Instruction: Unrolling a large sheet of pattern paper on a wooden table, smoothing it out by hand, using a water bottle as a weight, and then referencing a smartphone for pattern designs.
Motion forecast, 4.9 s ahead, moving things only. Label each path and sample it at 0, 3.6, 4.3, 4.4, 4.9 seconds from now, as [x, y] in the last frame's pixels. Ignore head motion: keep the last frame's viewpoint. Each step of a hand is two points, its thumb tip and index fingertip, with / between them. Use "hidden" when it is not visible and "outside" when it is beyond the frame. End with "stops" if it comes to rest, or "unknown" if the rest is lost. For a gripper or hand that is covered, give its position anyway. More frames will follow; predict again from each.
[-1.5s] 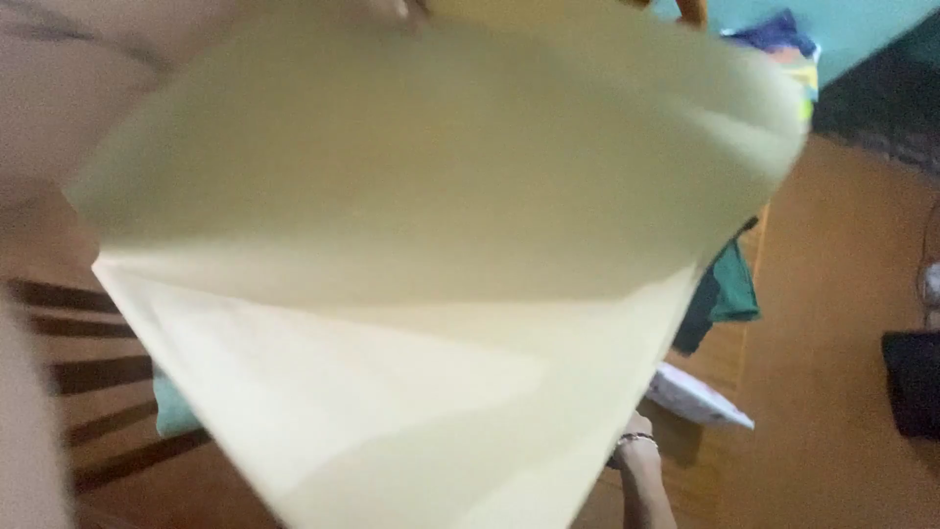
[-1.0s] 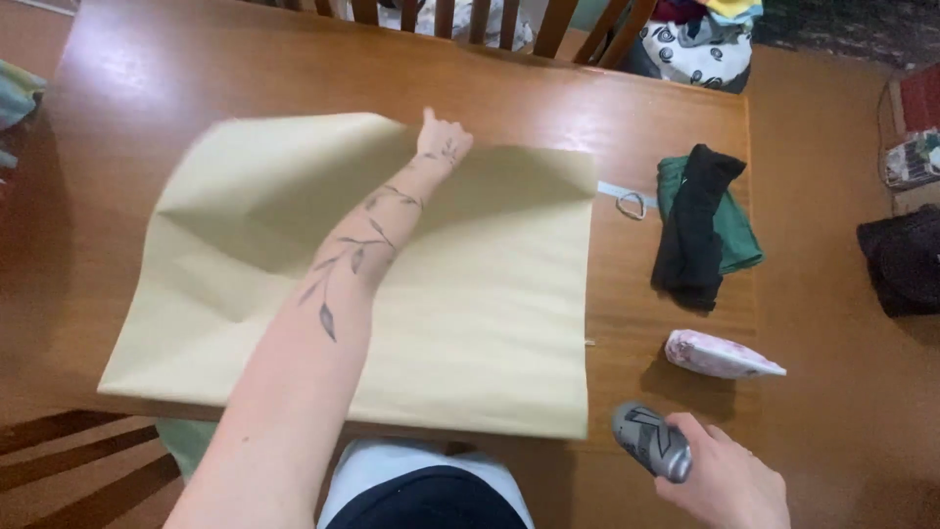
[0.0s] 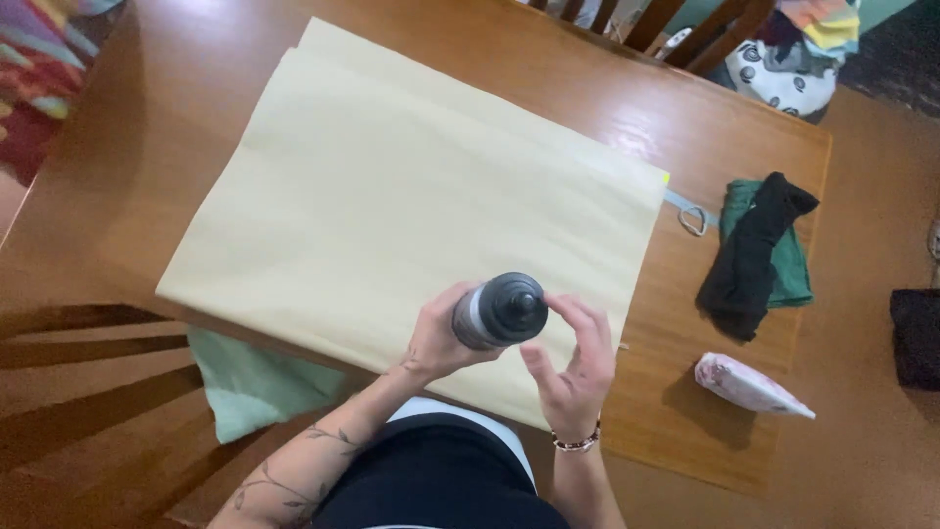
gray water bottle with black cap: [495, 313] outside [536, 441] [531, 425] [557, 432]
right hand: [524, 335]/[552, 300] [477, 402]/[482, 380] [556, 407]/[570, 373] [577, 463]/[635, 397] [538, 482]/[650, 435]

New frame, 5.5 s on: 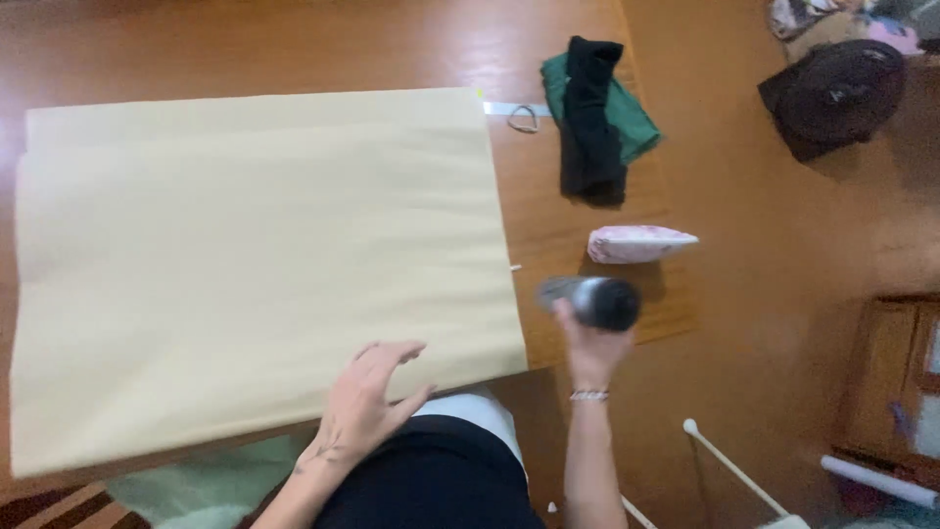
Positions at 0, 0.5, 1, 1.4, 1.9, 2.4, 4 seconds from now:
gray water bottle with black cap: [590, 301] [698, 287] [697, 302] [648, 290] [588, 288] [677, 290] hidden
left hand: [435, 391]/[425, 347] [423, 375]/[419, 356] [423, 381]/[420, 361] [419, 384]/[416, 364] [425, 381]/[424, 363] [421, 379]/[420, 359] [311, 526]/outside
right hand: [590, 307]/[598, 287] [682, 272]/[723, 293] [680, 286]/[715, 300] [634, 282]/[667, 286] [572, 286]/[600, 275] [654, 275]/[704, 294] [428, 89]/[446, 83]

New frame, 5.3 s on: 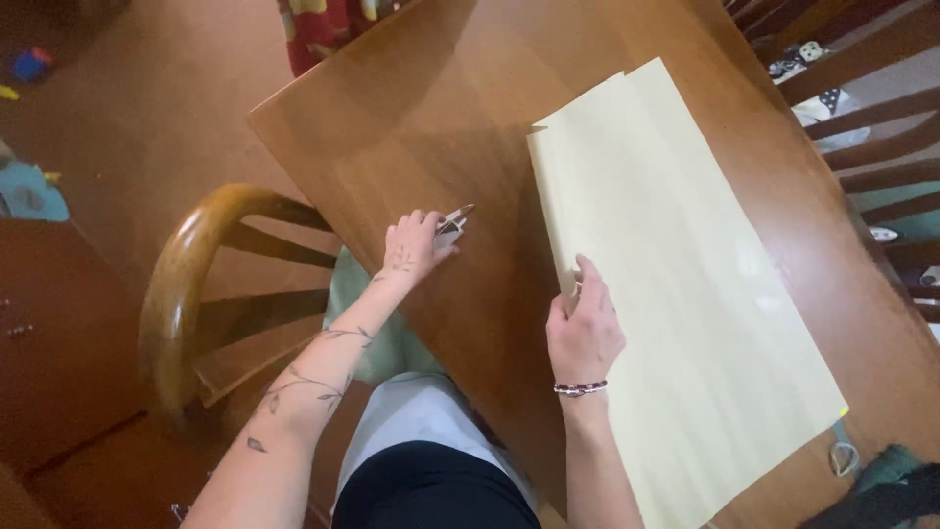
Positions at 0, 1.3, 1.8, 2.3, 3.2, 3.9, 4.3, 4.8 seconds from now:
large cream pattern paper sheet: [654, 301] [648, 316] [678, 336] [678, 336] [678, 336] [648, 283] [639, 280] [599, 267]
metal scissors: [457, 216] [467, 260] [764, 484] [790, 509] [802, 520] stops
small translucent plastic case: [446, 235] [493, 200] [775, 477] outside outside stops
small red seam ripper: outside outside outside outside [726, 528] outside outside outside
steel ruler: [839, 432] [839, 432] [839, 432] [839, 432] [839, 432] [839, 432] [839, 432] [845, 413]
gray elastic loop: [843, 458] [843, 458] [843, 458] [843, 458] [843, 458] [843, 458] [843, 458] [864, 466]
left hand: [455, 249]/[448, 220] [521, 215]/[504, 183] [815, 497]/[780, 454] [804, 506]/[802, 503] [794, 513]/[791, 489] [774, 455]/[769, 457] [813, 484]/[809, 488] [779, 478]/[786, 479]
right hand: [566, 297]/[579, 258] [508, 341]/[531, 317] [755, 476]/[772, 475] outside outside/[733, 517] [764, 528]/[775, 525] [689, 453]/[705, 436] [817, 414]/[848, 410]

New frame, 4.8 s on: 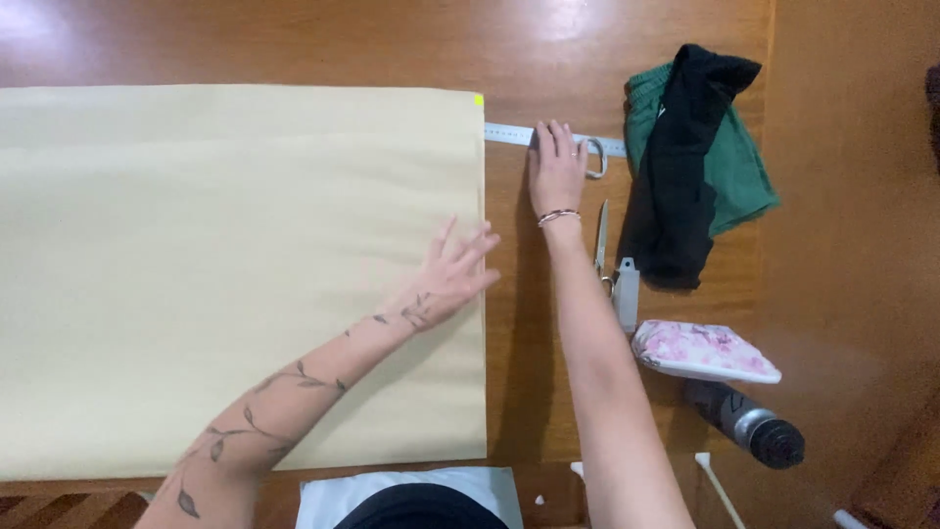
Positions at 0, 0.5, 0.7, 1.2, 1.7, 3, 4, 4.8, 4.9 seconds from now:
large cream pattern paper sheet: [206, 279] [206, 279] [206, 279] [206, 279] [254, 288] [214, 287] [222, 265] stops
steel ruler: [521, 137] [515, 77] [520, 61] [531, 69] stops
gray elastic loop: [590, 157] [590, 137] [590, 130] [590, 110] stops
left hand: [484, 283]/[485, 279] [437, 372]/[439, 337] [416, 364]/[410, 330] [363, 381]/[328, 328] [22, 385]/outside outside [356, 305]/[349, 272] [448, 234]/[451, 177] [447, 235]/[451, 173]
right hand: [529, 154]/[534, 124] [544, 103]/[551, 91] [546, 86]/[553, 74] [454, 306]/[478, 273] [491, 311]/[518, 305] [485, 397]/[496, 399] [498, 390]/[504, 390] [489, 398]/[494, 402] [488, 399]/[492, 405]

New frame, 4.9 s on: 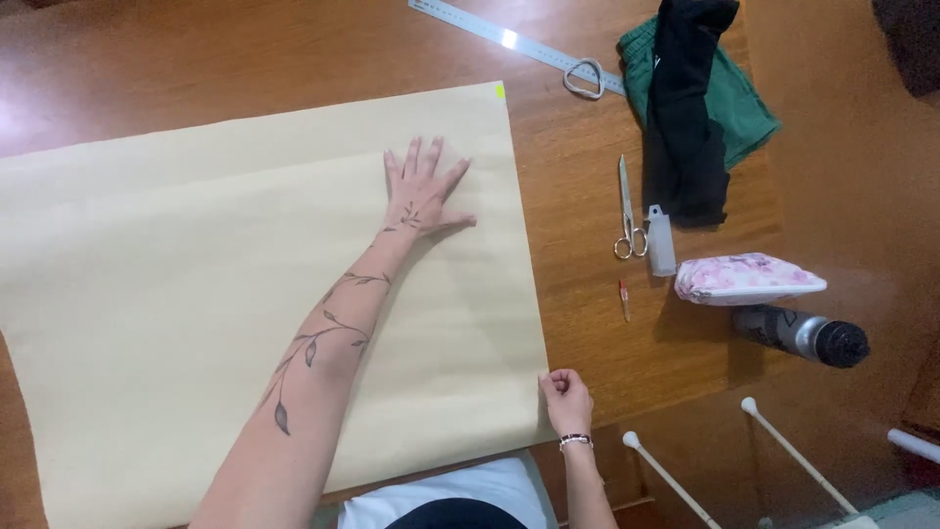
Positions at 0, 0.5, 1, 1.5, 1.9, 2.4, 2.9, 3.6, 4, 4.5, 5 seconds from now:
left hand: [475, 222]/[467, 162] [477, 222]/[471, 161] [480, 224]/[475, 157] [478, 225]/[474, 156] [477, 226]/[473, 155] [477, 228]/[471, 155] [478, 214]/[469, 142] [483, 202]/[470, 125] [484, 199]/[469, 125] [479, 198]/[468, 126] [471, 190]/[458, 135]
right hand: [542, 376]/[547, 382] [543, 380]/[549, 379] [542, 381]/[551, 378] [543, 383]/[551, 379] [543, 382]/[551, 379] [542, 382]/[551, 378] [475, 290]/[492, 260] [485, 400]/[533, 362] [493, 427]/[547, 391] [499, 274]/[534, 237] [461, 147]/[468, 112]

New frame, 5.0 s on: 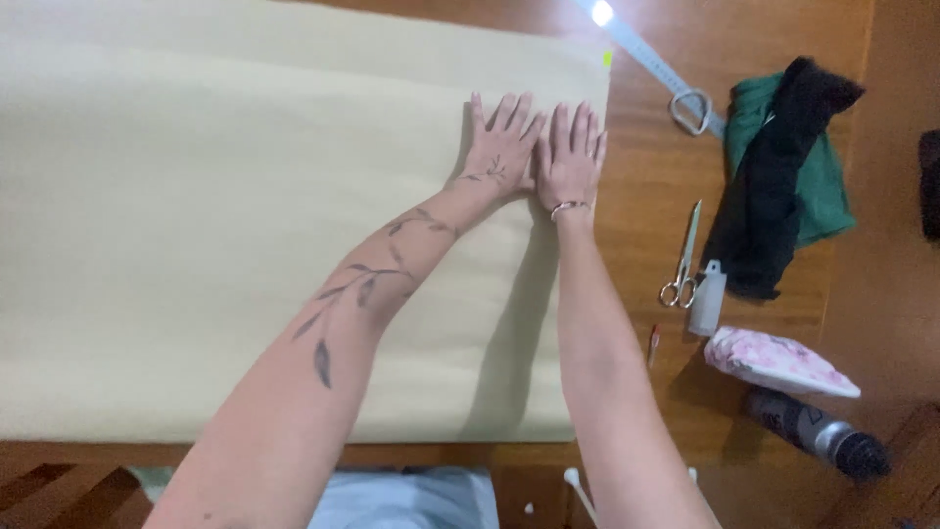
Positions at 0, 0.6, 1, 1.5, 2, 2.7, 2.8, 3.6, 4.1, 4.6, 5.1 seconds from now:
left hand: [538, 188]/[544, 126] [482, 441]/[505, 400] [456, 414]/[465, 375] [321, 245]/[291, 204] [313, 247]/[287, 207] stops
right hand: [543, 139]/[562, 105] [538, 141]/[559, 105] [538, 142]/[560, 105] [537, 142]/[560, 104] [512, 263]/[540, 237] [516, 295]/[546, 266] stops

